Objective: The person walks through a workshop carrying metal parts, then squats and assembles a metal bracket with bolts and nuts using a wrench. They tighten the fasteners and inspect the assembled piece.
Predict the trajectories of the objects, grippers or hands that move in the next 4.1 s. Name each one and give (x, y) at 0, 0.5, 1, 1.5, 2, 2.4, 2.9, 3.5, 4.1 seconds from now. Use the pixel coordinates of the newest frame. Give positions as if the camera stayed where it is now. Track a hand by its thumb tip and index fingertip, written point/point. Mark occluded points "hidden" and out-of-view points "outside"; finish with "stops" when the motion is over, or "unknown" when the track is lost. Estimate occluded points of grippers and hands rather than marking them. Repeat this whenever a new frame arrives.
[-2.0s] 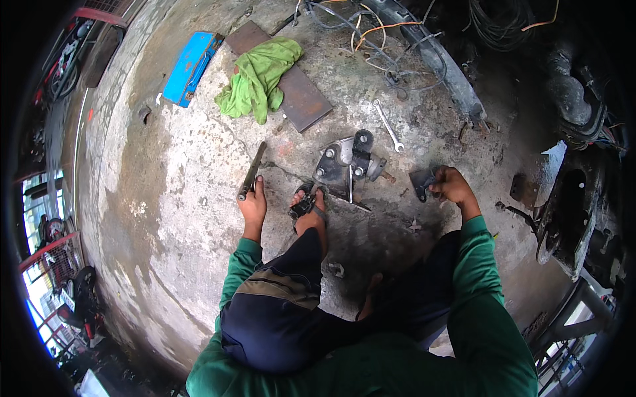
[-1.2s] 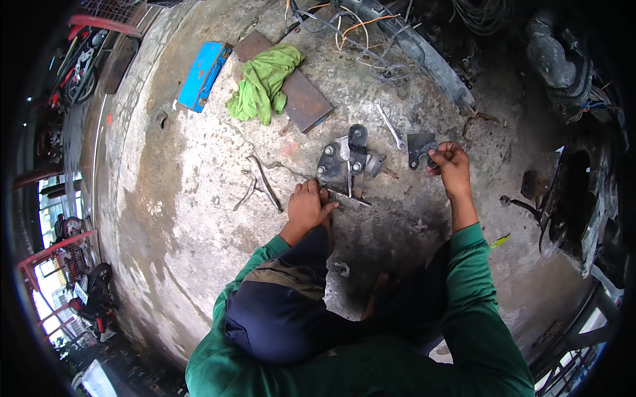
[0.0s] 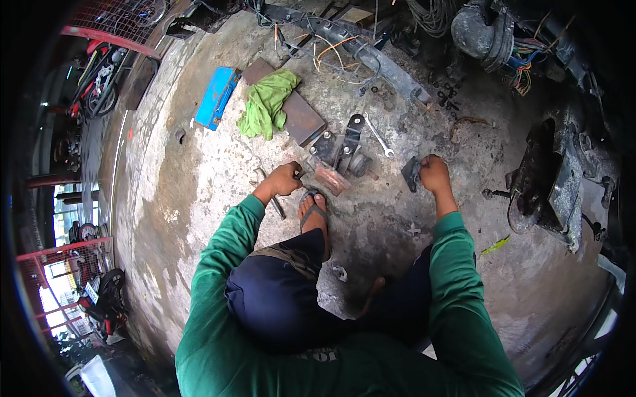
small dark metal bracket plate: (410, 174) (407, 167) (410, 165) (402, 188) (399, 185) (397, 186) (393, 184) (397, 189) (399, 188)
bolted metal mount assembly with round bushing: (340, 156) (340, 156) (321, 190) (321, 196) (319, 192) (326, 197) (329, 193) (341, 193) (335, 178)
small black knobby metal part: (298, 176) (295, 187) (288, 215) stops
left hand: (300, 182)/(299, 170) (297, 172)/(293, 168) (353, 150)/(341, 141) (357, 160)/(346, 138) (359, 153)/(342, 131) (354, 155)/(337, 127) (342, 145)/(335, 122) (361, 144)/(360, 130) (359, 130)/(359, 118)
right hand: (422, 166)/(423, 163) (415, 161)/(415, 155) (419, 163)/(417, 164) (406, 201)/(410, 197) (397, 196)/(396, 194) (394, 197)/(391, 194) (390, 193)/(387, 190) (396, 199)/(394, 197) (397, 199)/(395, 198)

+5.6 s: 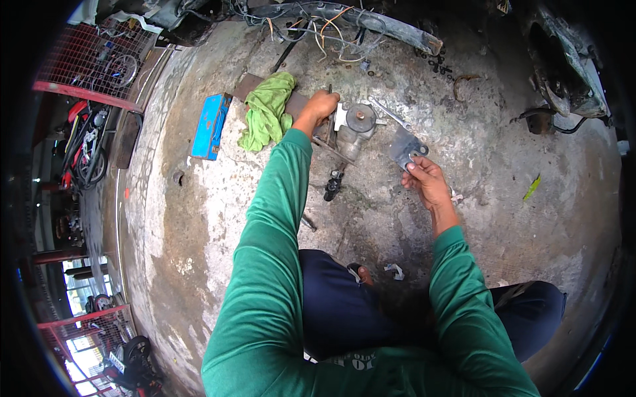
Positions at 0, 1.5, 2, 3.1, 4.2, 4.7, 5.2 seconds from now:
small dark metal bracket plate: (405, 148) (361, 151) (358, 153) (363, 156) (355, 154) stops
bolted metal mount assembly with round bushing: (348, 125) (356, 131) (349, 133) (355, 136) (353, 134) stops
left hand: (338, 95)/(335, 100) (337, 119)/(342, 125) (332, 147)/(337, 130) stops
right hand: (408, 164)/(406, 161) (369, 163)/(366, 161) (364, 167)/(365, 166) (375, 168)/(374, 161) (360, 166)/(359, 160) stops

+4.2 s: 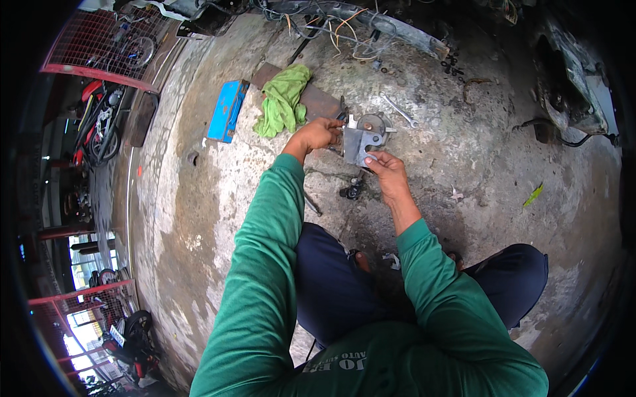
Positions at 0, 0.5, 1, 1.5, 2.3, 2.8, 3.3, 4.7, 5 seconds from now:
small dark metal bracket plate: (360, 147) (360, 149) (360, 145) (362, 142) (354, 142) (368, 149) (377, 155) (367, 148) (372, 163)
left hand: (335, 143)/(343, 125) (335, 142)/(342, 125) (338, 142)/(344, 126) (340, 141)/(345, 125) (335, 117)/(338, 127) (332, 120)/(334, 129) (334, 130)/(336, 132) (345, 129)/(343, 124) (351, 133)/(343, 124)
right hand: (364, 159)/(363, 153) (368, 159)/(367, 153) (364, 160)/(365, 152) (360, 159)/(363, 152) (358, 158)/(358, 156) (373, 167)/(373, 162) (386, 167)/(385, 165) (377, 162)/(375, 157) (378, 176)/(376, 170)

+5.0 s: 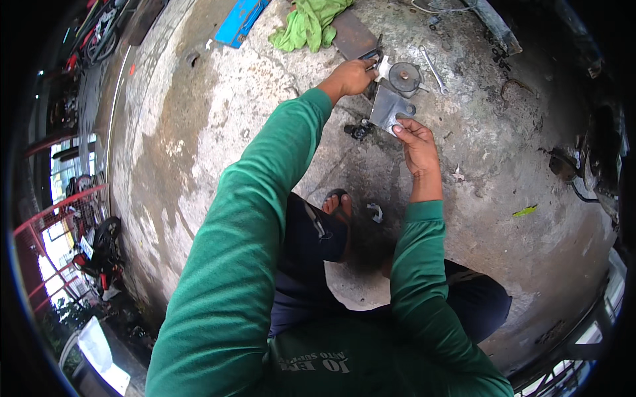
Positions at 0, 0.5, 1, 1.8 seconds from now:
small dark metal bracket plate: (390, 109) (380, 97) (426, 128) (379, 94)
bolted metal mount assembly with round bushing: (393, 76) (363, 72) (387, 72) (378, 73)
left hand: (377, 72)/(369, 60) (349, 69)/(350, 69) (369, 65)/(367, 61) (350, 57)/(361, 69)
right hand: (392, 125)/(391, 118) (394, 111)/(392, 110) (437, 140)/(435, 136) (383, 112)/(384, 107)

